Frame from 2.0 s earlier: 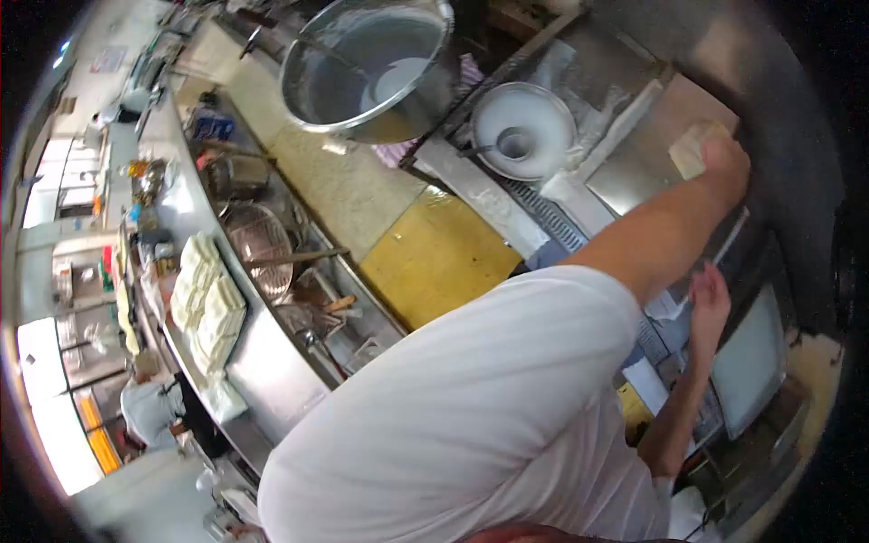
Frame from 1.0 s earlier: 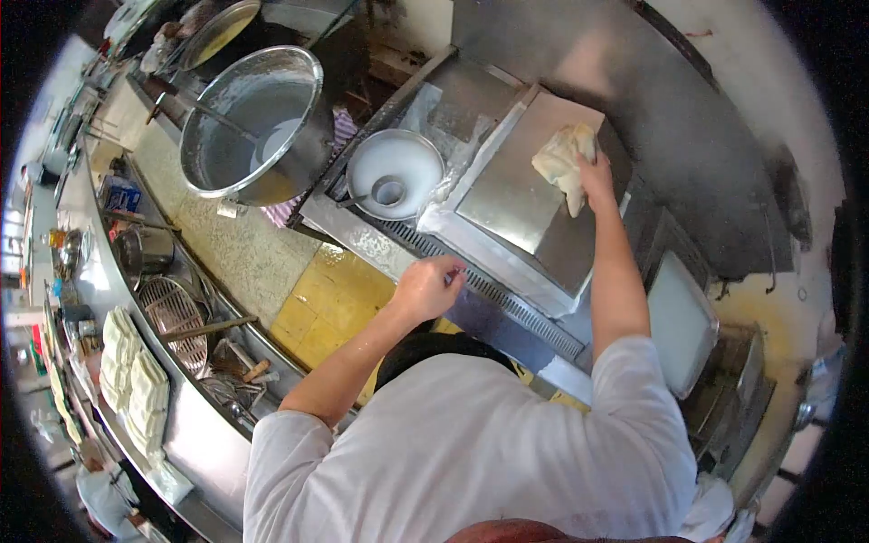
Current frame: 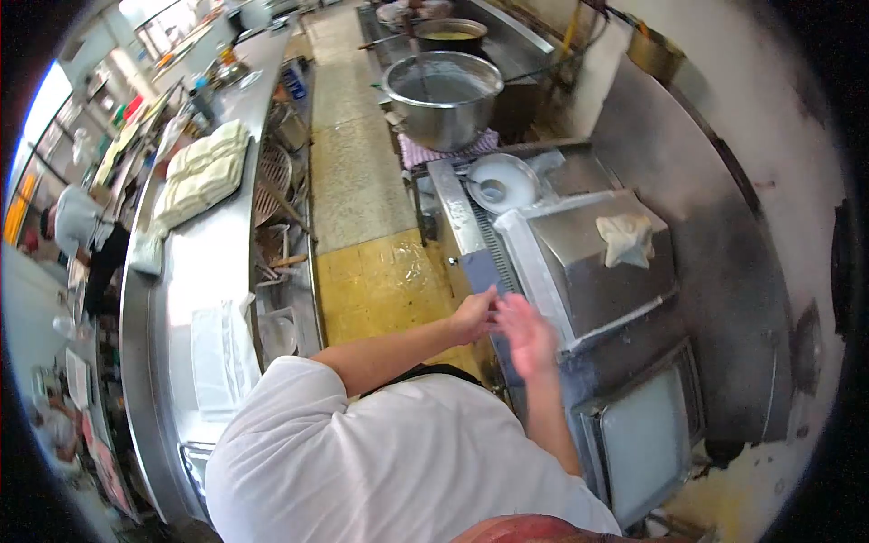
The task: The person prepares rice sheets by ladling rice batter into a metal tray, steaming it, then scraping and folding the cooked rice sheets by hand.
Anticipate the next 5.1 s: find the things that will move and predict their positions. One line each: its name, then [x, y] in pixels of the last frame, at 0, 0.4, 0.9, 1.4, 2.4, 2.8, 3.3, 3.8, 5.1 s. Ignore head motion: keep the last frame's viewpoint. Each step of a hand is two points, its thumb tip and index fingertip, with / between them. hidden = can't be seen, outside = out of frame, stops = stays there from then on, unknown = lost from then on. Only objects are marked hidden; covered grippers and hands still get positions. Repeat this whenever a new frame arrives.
white steaming cloth: [224, 356] [224, 356] [209, 371] [188, 379] [273, 358] [360, 408] [503, 487] [691, 452] [686, 441]
left hand: [496, 288]/[504, 301] [319, 272]/[363, 271] [247, 401]/[239, 402] [177, 379]/[180, 381] [292, 395]/[298, 398] [336, 384]/[344, 389] [515, 474]/[509, 466] [695, 381]/[696, 379] [675, 457]/[674, 454]
right hand: [531, 306]/[513, 296] [372, 284]/[376, 254] [281, 357]/[276, 324] [208, 345]/[201, 343] [401, 298]/[395, 298] [432, 432]/[429, 412] [544, 471]/[554, 466] [692, 521]/[698, 512] [676, 457]/[681, 446]

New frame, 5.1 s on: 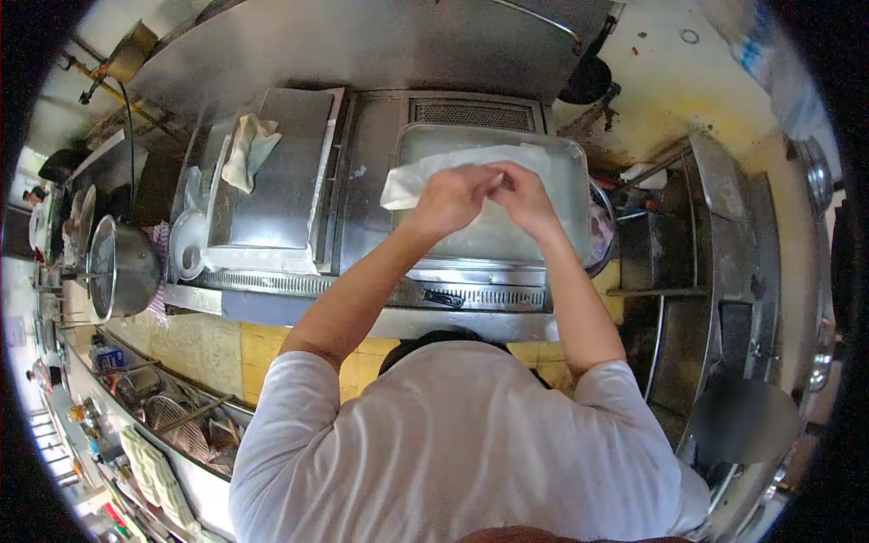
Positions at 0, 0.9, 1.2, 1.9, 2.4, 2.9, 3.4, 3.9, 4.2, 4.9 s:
white steaming cloth: [455, 174] [469, 193] [464, 190] [478, 209] [479, 216] [466, 219] [478, 198] [464, 202] [493, 229] [493, 236]
left hand: [486, 188]/[486, 185] [428, 126]/[429, 117] [430, 124]/[430, 116] [440, 171]/[452, 156] [450, 178]/[463, 165] [432, 228]/[426, 225] [467, 130]/[466, 124] [432, 141]/[439, 133] [470, 186]/[476, 178] [489, 207]/[470, 182]
right hand: [489, 186]/[482, 170] [542, 205]/[534, 196] [526, 205]/[522, 198] [513, 199]/[510, 181] [495, 201]/[488, 178] [536, 234]/[532, 230] [506, 205]/[497, 196] [503, 213]/[497, 203] [507, 203]/[498, 187] [540, 214]/[542, 207]

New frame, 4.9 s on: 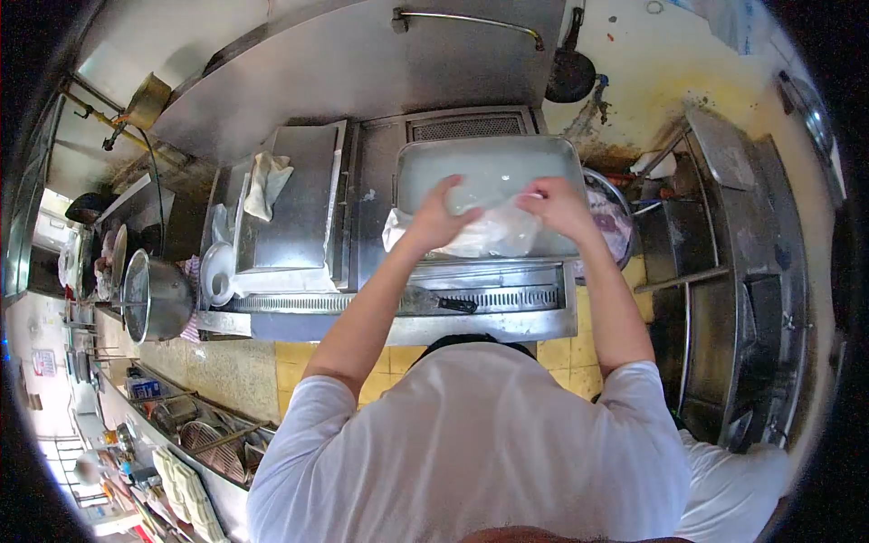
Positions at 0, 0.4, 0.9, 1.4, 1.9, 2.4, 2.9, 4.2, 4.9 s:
white steaming cloth: [482, 231] [472, 222] [470, 226] [465, 238] [442, 203] [443, 213] [471, 230] [471, 223] [450, 204]
left hand: [475, 205]/[457, 185] [501, 146]/[501, 141] [470, 168]/[479, 160] [446, 242]/[438, 241] [388, 129]/[390, 127] [388, 148]/[388, 149] [467, 195]/[453, 181] [478, 144]/[479, 137] [374, 148]/[376, 146]
right hand: [523, 204]/[526, 198] [495, 180]/[486, 178] [481, 195]/[466, 183] [516, 238]/[515, 236] [512, 220]/[505, 215] [512, 222]/[508, 218] [490, 189]/[489, 184] [474, 163]/[459, 153] [528, 211]/[526, 206]

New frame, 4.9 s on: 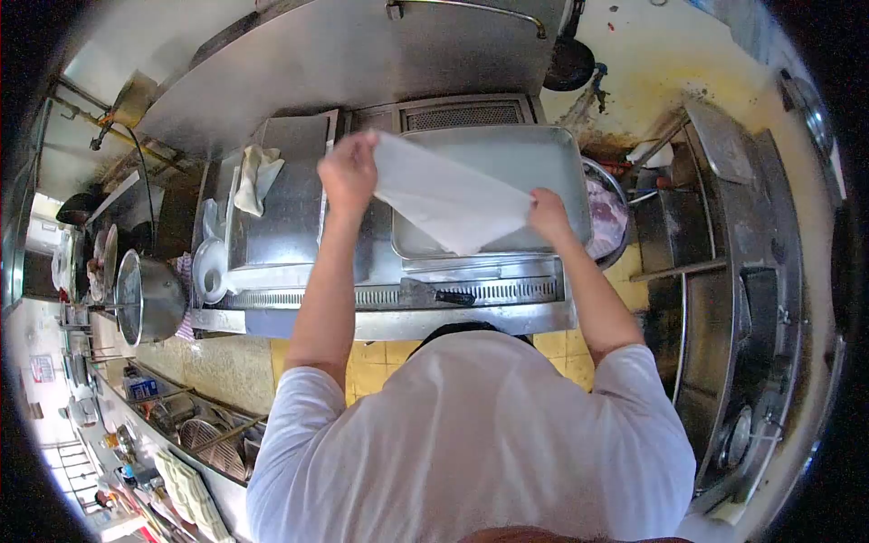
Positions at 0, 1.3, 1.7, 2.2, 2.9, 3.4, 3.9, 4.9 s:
white steaming cloth: [448, 197] [456, 212] [437, 210] [513, 213] [490, 227] [528, 216] [522, 215] [533, 208]
left hand: [369, 141]/[371, 138] [390, 171]/[393, 165] [347, 156]/[349, 151] [488, 236]/[483, 242] [485, 205]/[485, 184] [468, 240]/[459, 237] [456, 227]/[445, 216] [482, 235]/[470, 231]
right hand: [528, 203]/[525, 198] [537, 207]/[529, 200] [535, 224]/[531, 214] [543, 166]/[543, 171] [500, 183]/[505, 182] [587, 147]/[586, 149] [540, 151]/[541, 157] [586, 127]/[585, 133]

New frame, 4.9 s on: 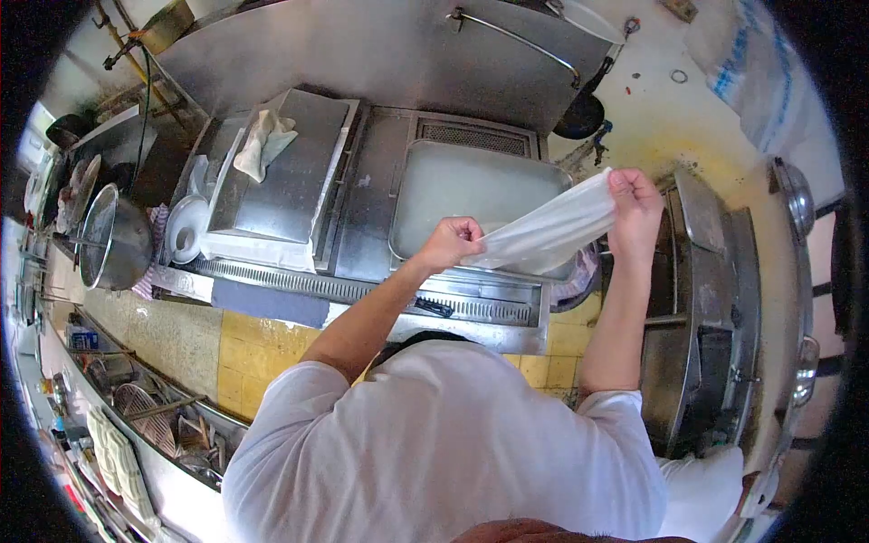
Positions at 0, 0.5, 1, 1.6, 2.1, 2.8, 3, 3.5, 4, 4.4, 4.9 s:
white steaming cloth: [546, 231] [538, 232] [540, 242] [554, 241] [565, 235] [516, 212] [506, 188] [490, 209] stops
left hand: [486, 248]/[476, 242] [441, 234]/[433, 222] [534, 229]/[527, 234] [508, 215]/[508, 193] [485, 248]/[489, 242] [404, 134]/[409, 144] [442, 108]/[438, 103] [423, 235]/[427, 230] [427, 271]/[427, 259] [357, 328]/[350, 321] [285, 450]/[277, 445]
right hand: [612, 172]/[609, 177] [604, 178]/[600, 181] [559, 200]/[560, 206] [587, 182]/[585, 188] [659, 187]/[655, 189] [645, 214]/[641, 218] [602, 168]/[603, 160] [548, 259]/[544, 255] [517, 285]/[517, 279] [420, 269]/[417, 261] [355, 245]/[356, 244]

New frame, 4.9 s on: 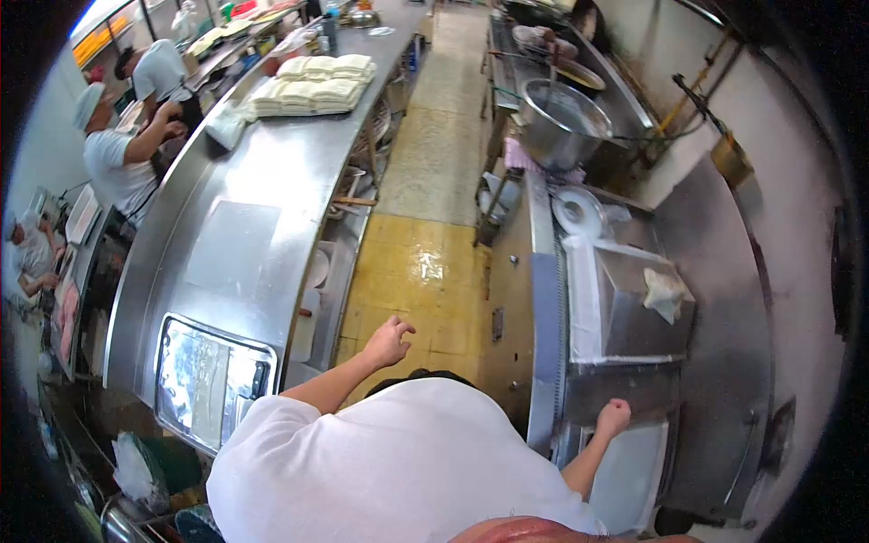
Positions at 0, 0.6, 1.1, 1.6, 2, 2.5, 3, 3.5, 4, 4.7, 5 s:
left hand: [411, 341]/[411, 330] [368, 318]/[360, 308] [331, 285]/[325, 284] [226, 274]/[223, 277] [183, 273]/[180, 281] [189, 271]/[185, 277] stops
right hand: [613, 403]/[611, 402] [466, 271]/[469, 260] [418, 213]/[417, 207] [298, 213]/[298, 212] [259, 223]/[259, 223] [257, 221]/[258, 222] [272, 212]/[273, 214] [254, 208]/[255, 210] [187, 232]/[187, 234] [211, 221]/[211, 225] [215, 206]/[215, 207]

